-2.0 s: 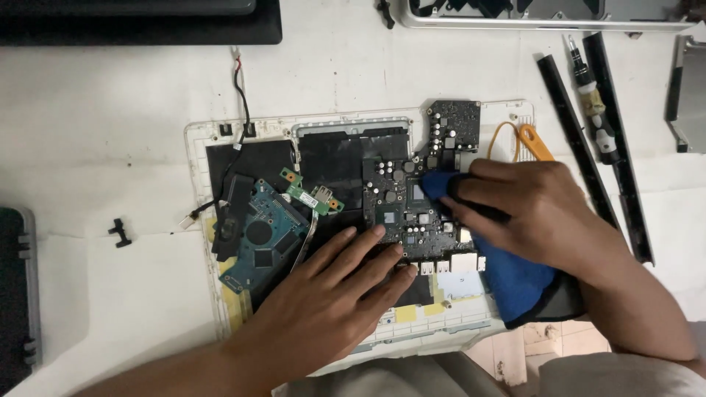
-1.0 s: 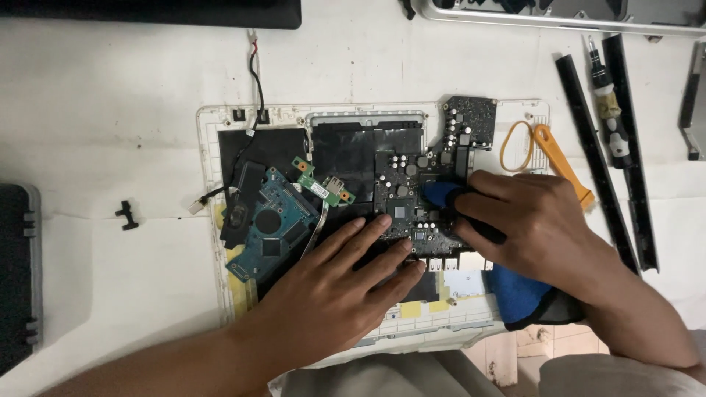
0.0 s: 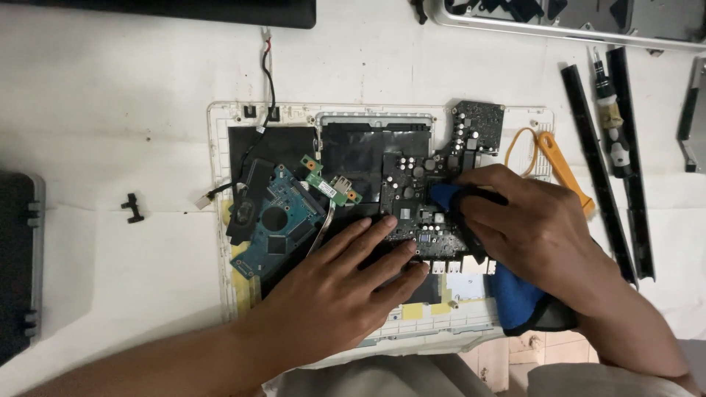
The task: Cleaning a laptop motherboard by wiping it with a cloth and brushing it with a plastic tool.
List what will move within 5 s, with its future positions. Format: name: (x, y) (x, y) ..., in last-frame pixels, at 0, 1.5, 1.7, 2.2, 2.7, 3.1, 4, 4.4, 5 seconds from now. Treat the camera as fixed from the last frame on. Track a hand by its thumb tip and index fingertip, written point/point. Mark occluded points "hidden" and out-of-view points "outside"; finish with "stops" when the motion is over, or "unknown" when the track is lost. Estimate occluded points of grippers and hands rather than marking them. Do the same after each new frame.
blue and dark grey cloth: (521, 287) (577, 257) (566, 253) (569, 260) (544, 312) (521, 294) (516, 300) (513, 299) (511, 297)
left hand: (401, 303)/(421, 270) (418, 311)/(475, 295) (419, 312)/(472, 297) (427, 330)/(466, 312) (422, 317)/(457, 282) (408, 308)/(423, 259) (405, 307)/(423, 258) stops
right hand: (466, 203)/(468, 212) (531, 341)/(502, 307) (473, 305)/(508, 302) (461, 329)/(430, 322) (477, 246)/(480, 256) (483, 197)/(471, 212) (468, 204)/(467, 225) (473, 201)/(460, 220) (458, 215)/(438, 231)

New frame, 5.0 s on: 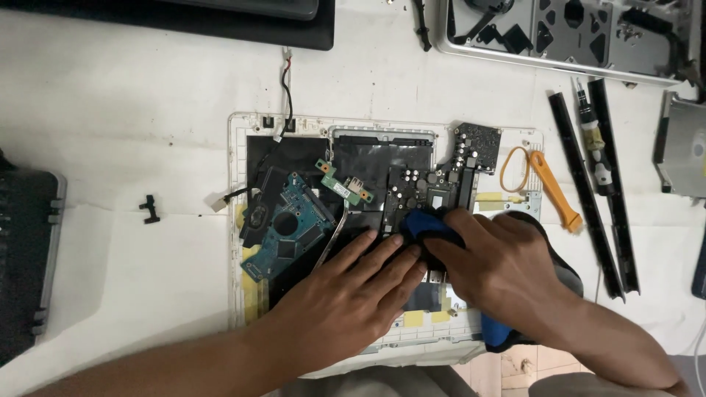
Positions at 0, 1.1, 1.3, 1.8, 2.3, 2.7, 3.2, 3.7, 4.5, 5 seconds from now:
left hand: (405, 309)/(423, 268) (404, 306)/(421, 267) (405, 306)/(420, 268) (403, 304)/(421, 268) (399, 306)/(423, 266) (399, 304)/(421, 267) (400, 306)/(423, 266) (399, 305)/(423, 268) (403, 311)/(423, 268) (360, 233)/(386, 215)
right hand: (457, 226)/(439, 241) (444, 238)/(442, 251) (441, 237)/(437, 250) (435, 241)/(433, 252) (435, 225)/(428, 237) (437, 235)/(438, 251) (445, 225)/(442, 251) (443, 231)/(437, 252) (432, 240)/(433, 246) (468, 231)/(463, 225)

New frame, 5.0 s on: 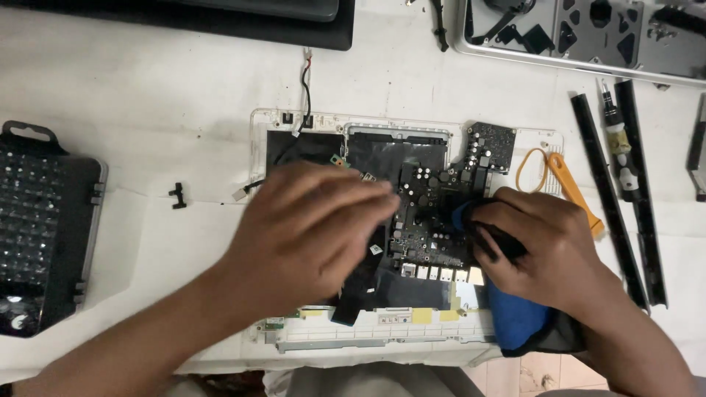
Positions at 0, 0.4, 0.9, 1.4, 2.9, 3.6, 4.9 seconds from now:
black laptop motherboard: (445, 210) (445, 210) (445, 210) (445, 210) (394, 210) (402, 229) (407, 239)
blue and dark grey cloth: (524, 307) (548, 268) (541, 291) (554, 263) (533, 301) (519, 300) (530, 292)
left hand: (367, 224)/(391, 206) (354, 194)/(361, 182) (398, 288)/(407, 252) (405, 277)/(417, 257) (376, 242)/(362, 223) (382, 240)/(381, 206) (390, 252)/(399, 211)
right hand: (476, 228)/(472, 222) (523, 194)/(534, 189) (477, 216)/(463, 205) (527, 172)/(531, 139) (493, 239)/(471, 206) (460, 262)/(426, 246) (458, 299)/(420, 286)

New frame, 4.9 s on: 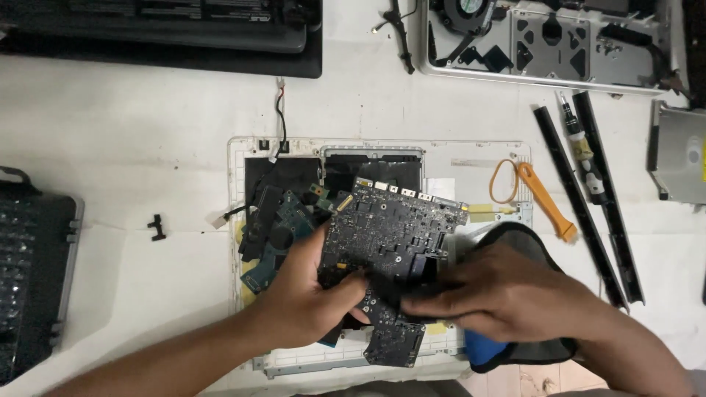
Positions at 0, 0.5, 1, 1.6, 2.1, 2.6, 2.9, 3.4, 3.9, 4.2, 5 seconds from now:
blue and dark grey cloth: (510, 303) (496, 309) (487, 313) (484, 315) (493, 317) (496, 315) (497, 320) (499, 315) (498, 325) (500, 326) (502, 318)
left hand: (373, 272)/(381, 230) (375, 272)/(388, 235) (375, 275)/(390, 239) (375, 275)/(388, 238) (377, 278)/(391, 239) (372, 275)/(384, 245) (372, 273)/(379, 243) (373, 271)/(381, 228) (375, 275)/(386, 236) (373, 274)/(382, 229) (371, 268)/(374, 226)
right hand: (442, 314)/(405, 304) (445, 302)/(412, 283) (455, 300)/(415, 289) (445, 297)/(411, 297) (443, 307)/(407, 310) (445, 313)/(404, 310) (443, 309)/(404, 308) (458, 284)/(422, 279) (445, 305)/(406, 312) (445, 307)/(406, 313) (452, 292)/(420, 284)

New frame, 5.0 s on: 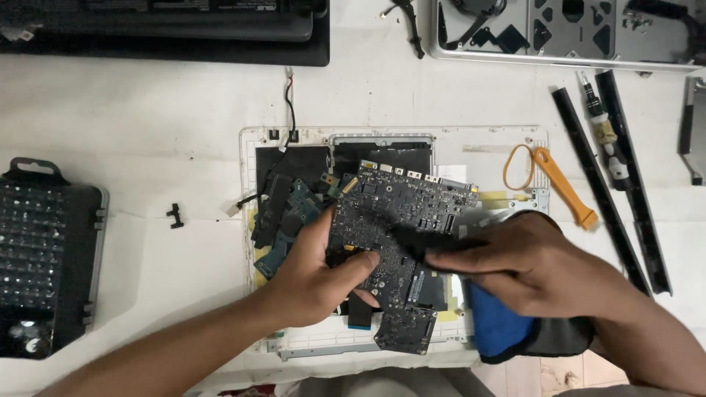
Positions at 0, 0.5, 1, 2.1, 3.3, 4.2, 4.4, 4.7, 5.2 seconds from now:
black laptop motherboard: (399, 243) (403, 247) (399, 247) (405, 252) (396, 245) (396, 249) (400, 252) (399, 249) (380, 244)
blue and dark grey cloth: (512, 307) (520, 308) (516, 312) (520, 316) (522, 304) (526, 306) (523, 310) (527, 305) outside
left hand: (379, 255)/(383, 215) (381, 257)/(383, 214) (382, 262)/(388, 218) (387, 267)/(391, 227) (377, 256)/(378, 217) (379, 259)/(381, 214) (383, 263)/(389, 220) (382, 261)/(385, 218) (373, 250)/(359, 198)
right hand: (461, 281)/(428, 272) (451, 319)/(408, 317) (459, 292)/(423, 281) (463, 292)/(424, 282) (472, 266)/(433, 253) (471, 267)/(434, 250) (466, 269)/(426, 252) (461, 302)/(418, 292) outside/(695, 214)

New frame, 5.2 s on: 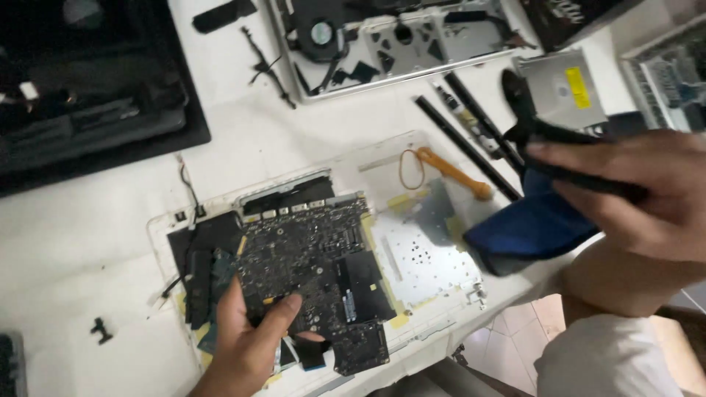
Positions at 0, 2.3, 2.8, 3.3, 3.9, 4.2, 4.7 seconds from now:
black laptop motherboard: (309, 276) (316, 266) (323, 262) (317, 263) (313, 266) (321, 267) (330, 268)
blue and dark grey cloth: (535, 215) (578, 194) stops
orange plastic brush tool: (453, 173) (453, 173) (453, 173) (453, 173) (443, 172) (428, 171) (384, 230)
left hand: (300, 285)/(278, 241) (301, 284)/(252, 249) (301, 279)/(249, 256) (297, 282)/(289, 241) (299, 281)/(295, 232) (305, 284)/(287, 235) (306, 298)/(311, 252)

